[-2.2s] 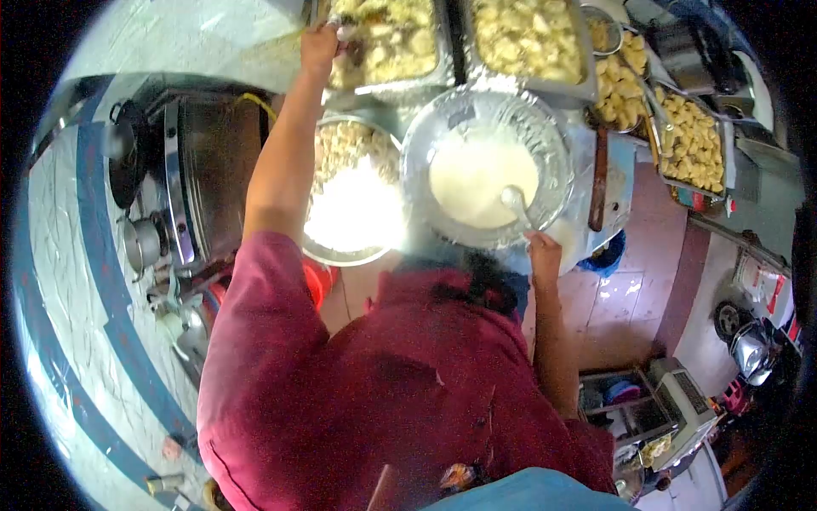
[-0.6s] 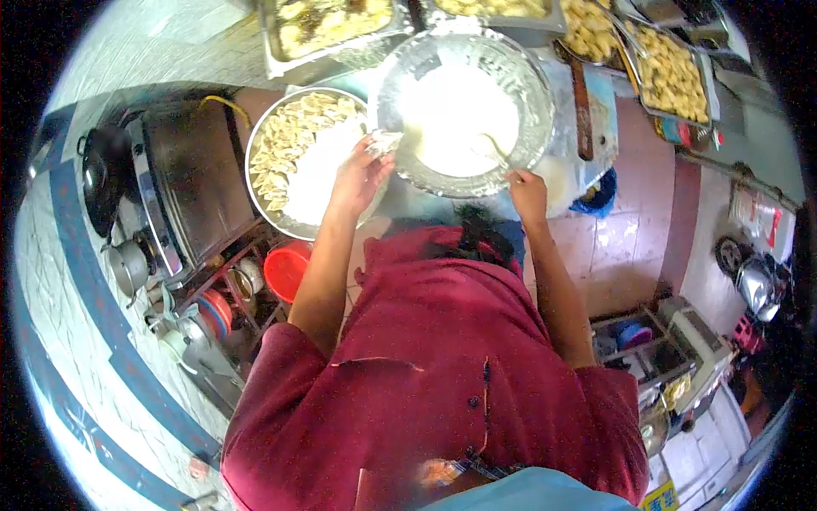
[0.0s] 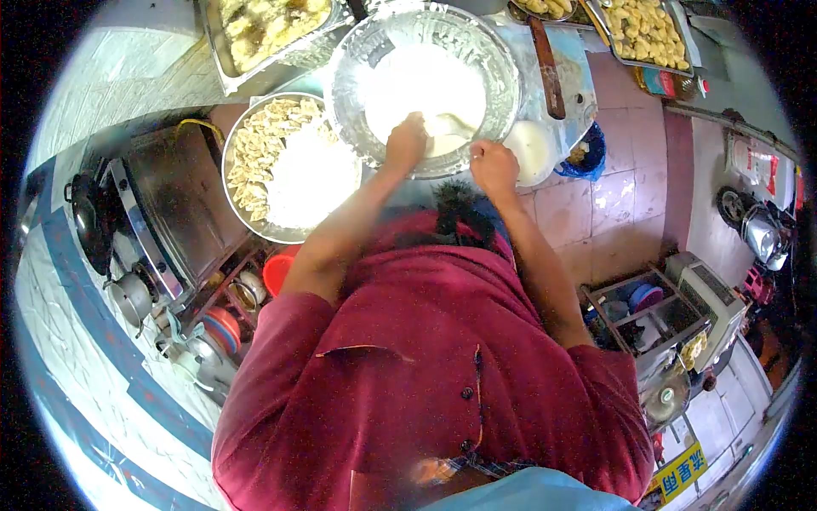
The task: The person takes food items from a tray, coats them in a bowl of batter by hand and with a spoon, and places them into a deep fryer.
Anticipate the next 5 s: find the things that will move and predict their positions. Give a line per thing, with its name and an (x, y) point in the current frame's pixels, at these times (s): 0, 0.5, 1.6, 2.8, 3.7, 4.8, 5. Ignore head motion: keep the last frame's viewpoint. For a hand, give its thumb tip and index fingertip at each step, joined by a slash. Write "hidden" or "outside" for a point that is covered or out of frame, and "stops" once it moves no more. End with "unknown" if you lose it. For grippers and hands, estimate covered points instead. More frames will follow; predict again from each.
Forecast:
metal spoon: (458, 128) (465, 121) (474, 114) (454, 124) (459, 128) (468, 126) (459, 126)
pale food piece: (428, 126) (427, 130) (383, 93) hidden hidden hidden hidden
pale food piece: hidden hidden hidden hidden (298, 140) (426, 128) (427, 128)
left hand: (425, 131)/(421, 117) (415, 121)/(419, 129) (365, 89)/(368, 95) (285, 125)/(274, 120) (285, 139)/(284, 138) (419, 126)/(420, 127) (418, 119)/(419, 126)
right hand: (478, 149)/(479, 151) (482, 145)/(482, 148) (493, 130)/(486, 133) (478, 146)/(472, 149) (484, 149)/(477, 154) (489, 148)/(488, 149) (480, 146)/(477, 144)

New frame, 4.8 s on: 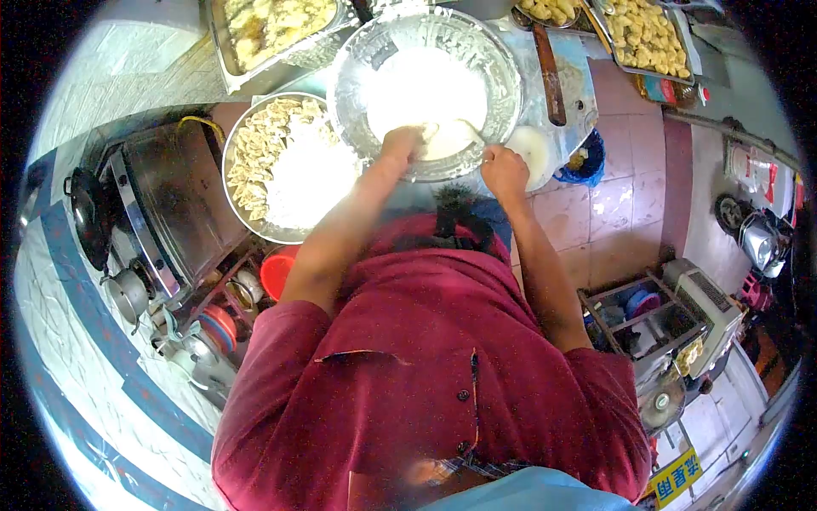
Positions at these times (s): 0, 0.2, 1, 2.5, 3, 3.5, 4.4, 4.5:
metal spoon: (470, 130) (461, 130) (443, 154) (453, 126) (453, 136) (452, 135) (462, 131) (466, 132)
pale food piece: hidden hidden hidden hidden hidden (304, 127) (432, 128) (434, 129)
left hand: (421, 129)/(422, 131) (420, 122)/(421, 129) (420, 117)/(422, 125) (208, 78)/(216, 77) (300, 117)/(289, 104) (293, 125)/(284, 121) (429, 135)/(425, 125) (429, 136)/(423, 120)
right hand: (490, 153)/(489, 153) (481, 150)/(478, 148) (465, 159)/(461, 159) (477, 147)/(471, 151) (476, 156)/(470, 161) (475, 157)/(470, 161) (481, 155)/(481, 157) (482, 155)/(482, 158)

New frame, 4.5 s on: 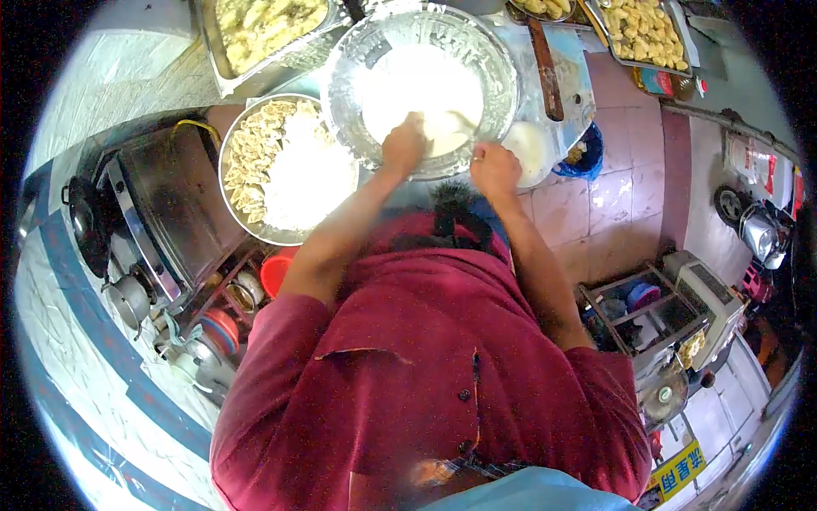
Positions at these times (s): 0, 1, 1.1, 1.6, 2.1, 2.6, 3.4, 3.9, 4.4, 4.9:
metal spoon: (462, 129) (463, 108) (470, 119) (465, 129) (450, 129) (455, 137) (456, 131) (459, 128) (455, 133) (438, 151)
pale food piece: (430, 126) (408, 113) (375, 89) (249, 47) hidden hidden hidden hidden hidden hidden
pale food piece: hidden hidden hidden hidden hidden hidden (375, 124) (425, 127) stops
left hand: (425, 134)/(418, 118) (390, 108)/(395, 110) (354, 91)/(359, 92) (237, 50)/(235, 45) (290, 115)/(280, 111) (312, 108)/(294, 105) (366, 128)/(372, 123) (422, 135)/(418, 120) (417, 125)/(420, 121) (411, 121)/(416, 121)
right hand: (479, 152)/(479, 155) (492, 125)/(483, 129) (493, 135)/(484, 139) (485, 152)/(479, 154) (473, 151)/(467, 154) (476, 160)/(472, 164) (478, 153)/(473, 157) (480, 154)/(475, 155) (477, 152)/(474, 153) (461, 159)/(456, 156)

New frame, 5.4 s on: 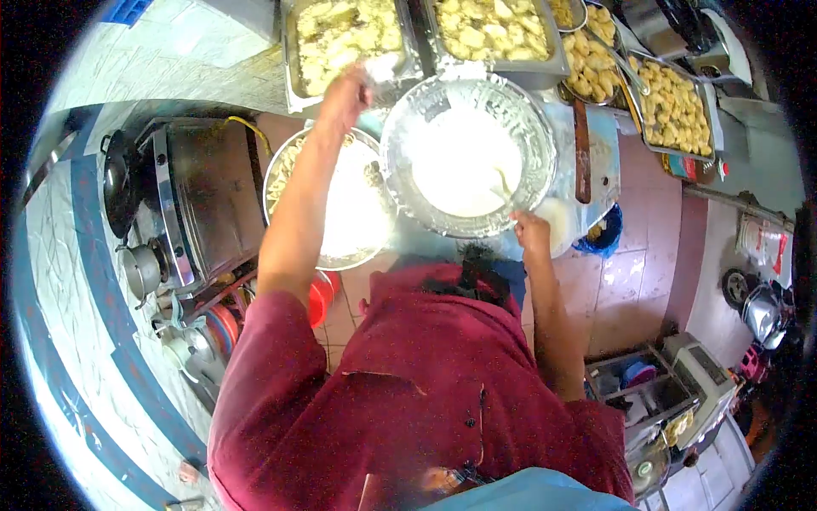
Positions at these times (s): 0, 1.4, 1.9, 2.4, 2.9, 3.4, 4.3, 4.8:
metal spoon: (506, 195) (482, 202) (481, 196) (505, 195) (506, 189) (508, 191) (497, 186) (490, 195)
pale food piece: hidden (326, 169) (330, 198) (451, 183) (462, 184) (463, 186) (418, 152) (371, 54)
left hand: (363, 70)/(369, 66) (335, 177)/(320, 172) (329, 198)/(333, 193) (450, 191)/(445, 173) (462, 189)/(456, 177) (451, 180)/(456, 183) (398, 151)/(407, 149) (369, 51)/(363, 47)
right hand: (519, 216)/(511, 216) (501, 225)/(495, 228) (500, 219)/(494, 221) (519, 217)/(517, 220) (515, 219)/(514, 220) (517, 218)/(516, 219) (514, 209)/(507, 211) (510, 220)/(502, 223)

